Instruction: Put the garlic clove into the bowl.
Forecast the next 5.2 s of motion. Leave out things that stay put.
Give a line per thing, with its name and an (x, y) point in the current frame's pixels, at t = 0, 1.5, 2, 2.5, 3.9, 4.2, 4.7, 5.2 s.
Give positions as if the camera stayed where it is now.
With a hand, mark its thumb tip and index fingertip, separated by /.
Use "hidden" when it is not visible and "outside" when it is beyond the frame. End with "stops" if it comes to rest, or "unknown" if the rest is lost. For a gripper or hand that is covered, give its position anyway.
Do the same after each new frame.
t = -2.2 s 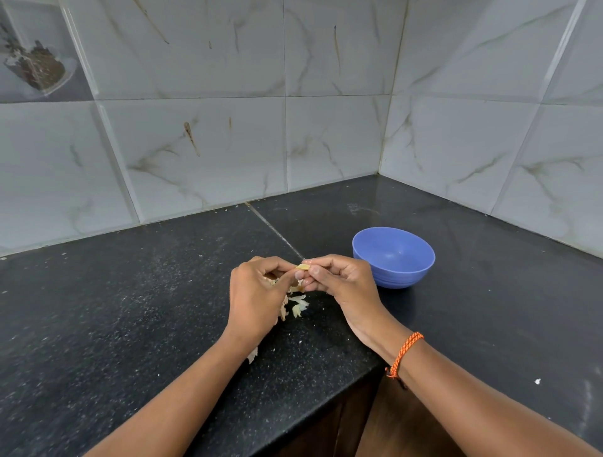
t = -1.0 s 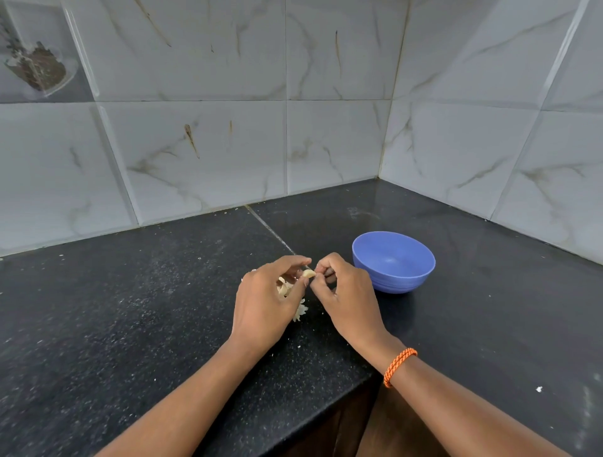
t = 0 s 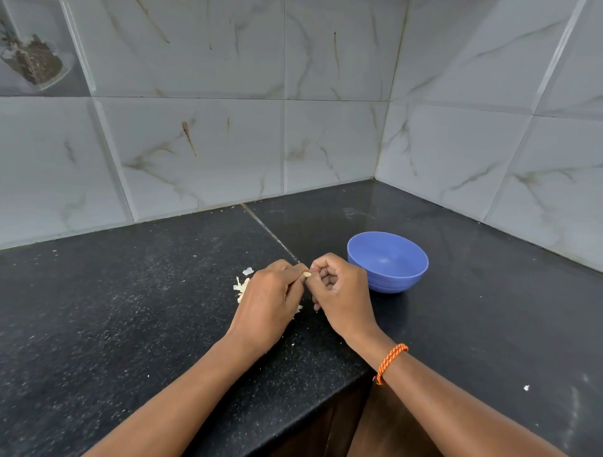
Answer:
garlic clove: (307, 274) (298, 275) (303, 285) hidden (299, 267) stops
left hand: (298, 275)/(302, 287) (282, 268)/(296, 264) (273, 262)/(288, 266) (267, 268)/(284, 267) (292, 266)/(296, 267) (288, 267)/(292, 268) (286, 267)/(287, 273) (289, 267)/(289, 273)
right hand: (309, 272)/(310, 276) (301, 278)/(302, 271) (306, 280)/(301, 278) (310, 287)/(308, 296) (302, 275)/(303, 266) (298, 275)/(300, 263) (297, 277)/(296, 269) (300, 277)/(298, 268)

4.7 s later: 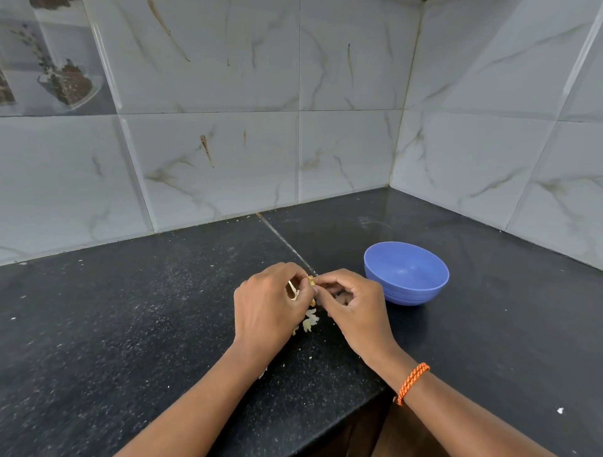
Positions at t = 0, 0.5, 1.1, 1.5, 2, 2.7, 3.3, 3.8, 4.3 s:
garlic clove: (312, 281) (312, 280) (317, 273) (319, 273) (318, 272) (316, 273) (324, 280) (308, 262) (308, 268)
left hand: (303, 278)/(304, 285) (307, 279)/(306, 285) (300, 277)/(305, 281) (302, 271)/(310, 282) (314, 276)/(320, 270) (318, 280)/(316, 274) (320, 283)/(323, 279) (306, 269)/(310, 266) (303, 272)/(310, 267)
right hand: (314, 289)/(313, 281) (317, 288)/(315, 280) (324, 279)/(319, 274) (327, 278)/(320, 272) (326, 278)/(324, 273) (327, 275)/(320, 272) (326, 281)/(326, 284) (336, 269)/(331, 273) (314, 288)/(322, 293)

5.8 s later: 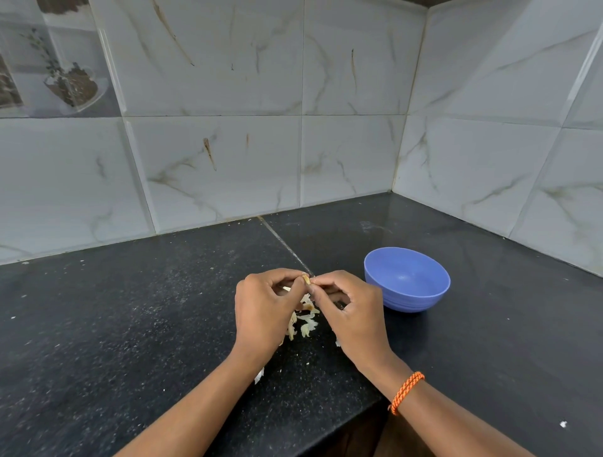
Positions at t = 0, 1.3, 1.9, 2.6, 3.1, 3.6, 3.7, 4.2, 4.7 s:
garlic clove: (306, 279) (312, 274) (310, 275) (310, 274) (310, 277) (315, 276) stops
left hand: (300, 277)/(309, 277) (308, 274)/(308, 277) (304, 278)/(303, 285) (311, 278)/(312, 271) (317, 284)/(304, 287) (313, 280)/(313, 276) (315, 279)/(316, 278) (318, 284)/(322, 283) (311, 279)/(314, 272)
right hand: (313, 287)/(313, 279) (321, 280)/(319, 272) (320, 281)/(319, 271) (321, 281)/(319, 276) (315, 283)/(311, 277) (321, 282)/(316, 280) (325, 280)/(317, 279) (324, 283)/(318, 284) (326, 276)/(319, 281)

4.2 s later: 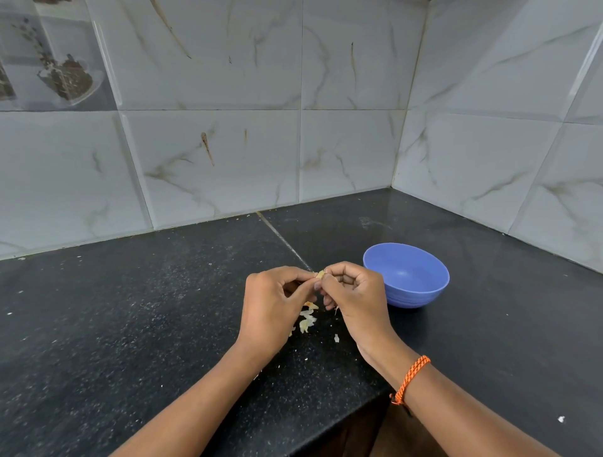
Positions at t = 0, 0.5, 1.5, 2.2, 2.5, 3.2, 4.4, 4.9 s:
garlic clove: (320, 275) (317, 272) (312, 266) (313, 272) (312, 272) (312, 273) (297, 262) (308, 266)
left hand: (316, 280)/(320, 278) (310, 274)/(313, 268) (308, 271)/(307, 267) (304, 272)/(307, 267) (304, 271)/(306, 266) (304, 273)/(308, 267) (292, 266)/(298, 253) (301, 270)/(299, 267)
right hand: (323, 279)/(317, 280) (325, 272)/(317, 277) (320, 272)/(315, 269) (320, 272)/(312, 274) (319, 271)/(316, 272) (321, 267)/(317, 268) (315, 277)/(313, 277) (328, 270)/(314, 260)

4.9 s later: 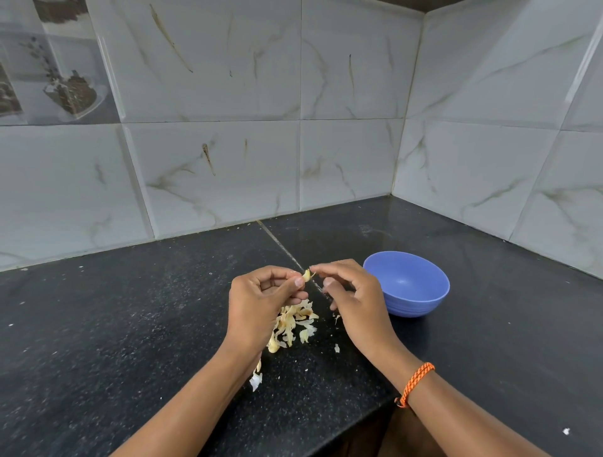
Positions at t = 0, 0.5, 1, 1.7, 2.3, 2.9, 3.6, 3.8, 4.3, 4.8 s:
garlic clove: (307, 275) (312, 279) (311, 282) (314, 282) (315, 284) (299, 277) (307, 288) (307, 290) (310, 288) (309, 293)
left hand: (300, 279)/(298, 276) (303, 281)/(305, 281) (305, 282)/(304, 283) (310, 284)/(307, 286) (313, 288)/(310, 289) (297, 281)/(292, 277) (307, 295)/(299, 289) (308, 294)/(303, 285) (306, 291)/(303, 289) (303, 290)/(312, 297)
right hand: (327, 280)/(313, 269) (317, 283)/(317, 277) (318, 283)/(315, 278) (322, 286)/(314, 283) (320, 286)/(316, 288) (317, 298)/(311, 295) (320, 290)/(314, 282) stops

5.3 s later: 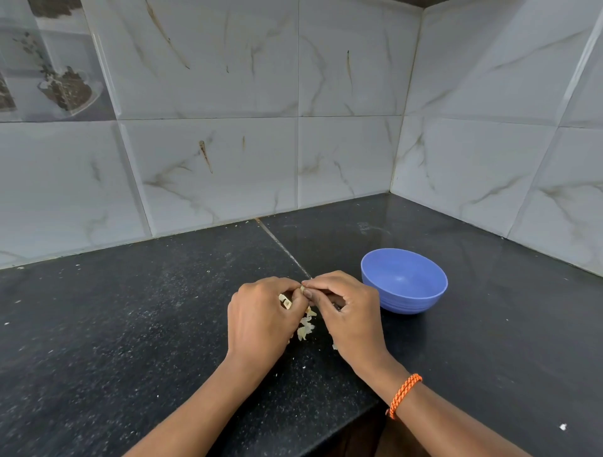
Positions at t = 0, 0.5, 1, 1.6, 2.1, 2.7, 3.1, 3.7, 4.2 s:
garlic clove: (302, 288) (306, 289) (308, 286) hidden hidden (315, 286) stops
left hand: (301, 285)/(308, 290) (300, 283)/(308, 289) (309, 288)/(302, 292) (305, 290)/(310, 285) (290, 285)/(298, 280) (317, 295)/(313, 291) (310, 291)/(310, 294) (304, 290)/(306, 293) (305, 285)/(304, 290)
right hand: (309, 290)/(307, 281) (313, 287)/(311, 276) (315, 288)/(308, 279) (324, 310)/(321, 312) (331, 281)/(330, 287) (324, 286)/(319, 278) (321, 291)/(319, 286) (318, 292)/(313, 287) (317, 290)/(313, 281)

